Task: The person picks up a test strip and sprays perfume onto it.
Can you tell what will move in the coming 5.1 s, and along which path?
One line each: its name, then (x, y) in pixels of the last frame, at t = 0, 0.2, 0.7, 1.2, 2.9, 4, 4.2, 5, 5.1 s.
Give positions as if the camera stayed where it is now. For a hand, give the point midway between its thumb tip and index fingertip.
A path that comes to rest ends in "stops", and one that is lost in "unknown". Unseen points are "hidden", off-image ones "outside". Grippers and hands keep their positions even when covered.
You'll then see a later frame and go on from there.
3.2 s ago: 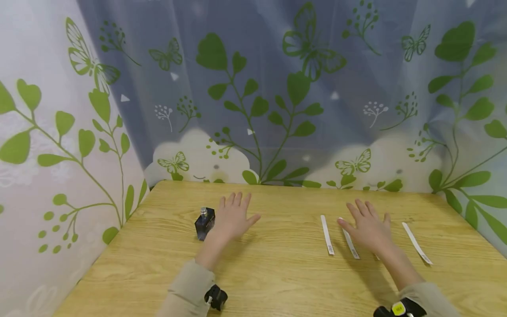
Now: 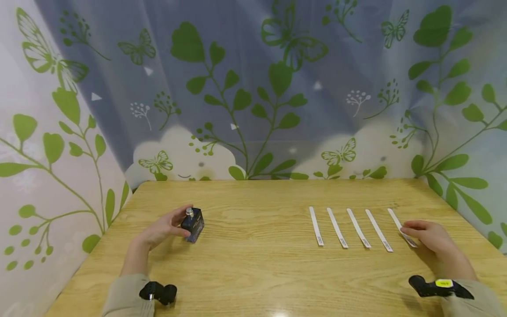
dark perfume bottle: (193, 225) (193, 225) (193, 226) (192, 226) (197, 205) (213, 206) (218, 207) (236, 211) (238, 211)
white paper test strip: (401, 228) (401, 228) (400, 227) (395, 227) (391, 218) (351, 215) (347, 216) (322, 218) (320, 218)
left hand: (196, 215) (196, 214) (198, 215) (197, 216) (203, 191) (220, 188) (226, 189) (245, 195) (247, 197)
right hand: (395, 221) (393, 223) (394, 225) (395, 227) (382, 217) (346, 214) (341, 214) (318, 215) (317, 216)

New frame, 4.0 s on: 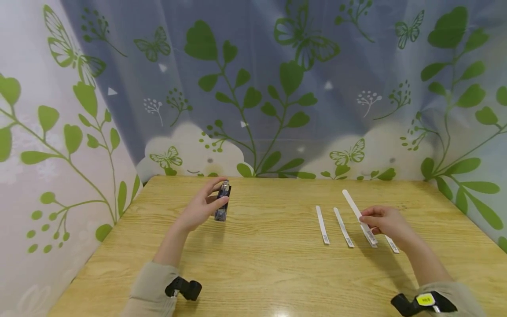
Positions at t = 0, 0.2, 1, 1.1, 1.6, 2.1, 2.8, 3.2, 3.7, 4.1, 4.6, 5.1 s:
dark perfume bottle: (223, 202) (227, 203) (244, 208) (247, 208) (254, 211) (257, 213) (266, 215) stops
white paper test strip: (359, 216) (354, 216) (329, 217) (328, 217) (317, 218) (311, 222) stops
left hand: (229, 185) (234, 186) (253, 193) (255, 194) (263, 197) (269, 200) (279, 201) stops
right hand: (353, 215) (348, 214) (325, 214) (324, 215) (315, 217) (309, 221) stops

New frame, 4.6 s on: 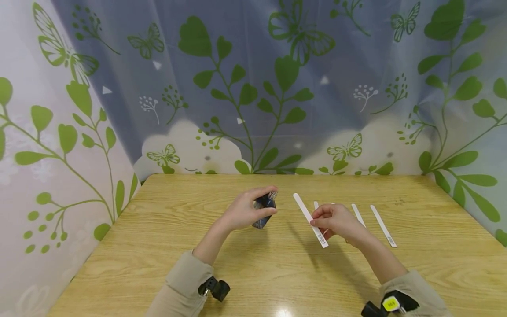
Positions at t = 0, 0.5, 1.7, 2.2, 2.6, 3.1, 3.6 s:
white paper test strip: (311, 220) (310, 220) (310, 220) (312, 220) (323, 217) (354, 214) (383, 214)
left hand: (277, 197) (277, 198) (275, 197) (271, 195) (269, 196) stops
right hand: (307, 218) (307, 219) (308, 219) (309, 218) (320, 216) (348, 213) (375, 214)

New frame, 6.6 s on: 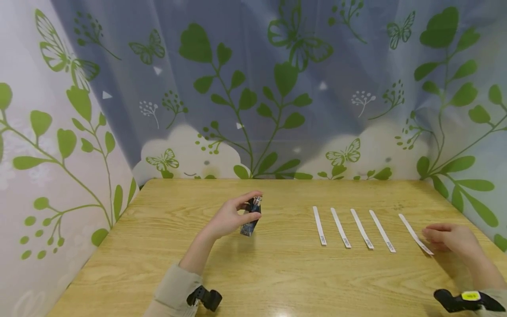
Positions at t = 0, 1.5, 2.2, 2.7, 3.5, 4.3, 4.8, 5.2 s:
white paper test strip: (382, 231) (382, 231) (384, 232) (383, 233) (385, 233) (383, 221) (372, 216) (360, 218)

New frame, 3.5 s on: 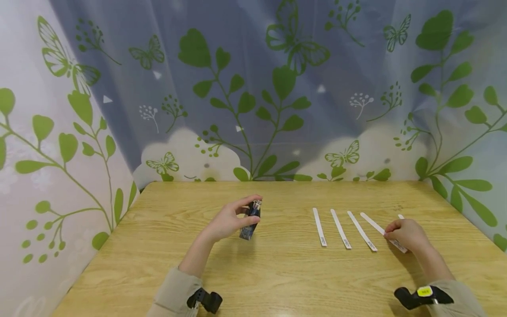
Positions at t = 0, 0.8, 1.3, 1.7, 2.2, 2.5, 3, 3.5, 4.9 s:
white paper test strip: (383, 232) (383, 220) (372, 216) (359, 218) (340, 222) (330, 223) (318, 229) (310, 232) (310, 232)
left hand: (261, 205) (258, 202) (258, 202) (260, 203) (261, 204) (263, 204) (265, 206) (267, 208) (272, 210)
right hand: (379, 230) (375, 219) (365, 216) (353, 216) (334, 219) (324, 221) (313, 227) (307, 229) (306, 229)

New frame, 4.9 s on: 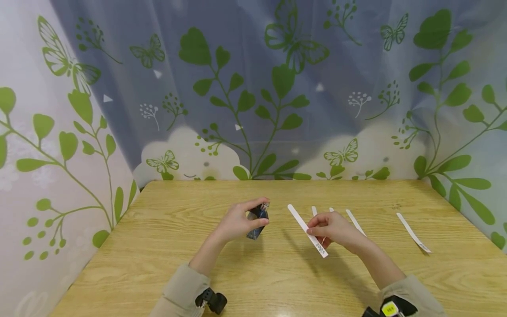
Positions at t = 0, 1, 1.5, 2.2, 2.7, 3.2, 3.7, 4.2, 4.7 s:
white paper test strip: (307, 230) (307, 230) (308, 229) (306, 228) (306, 229) (306, 230) (311, 228) (324, 229) (345, 228)
right hand: (304, 227) (304, 226) (305, 226) (303, 227) (303, 226) (303, 226) (308, 226) (321, 226) (339, 225)

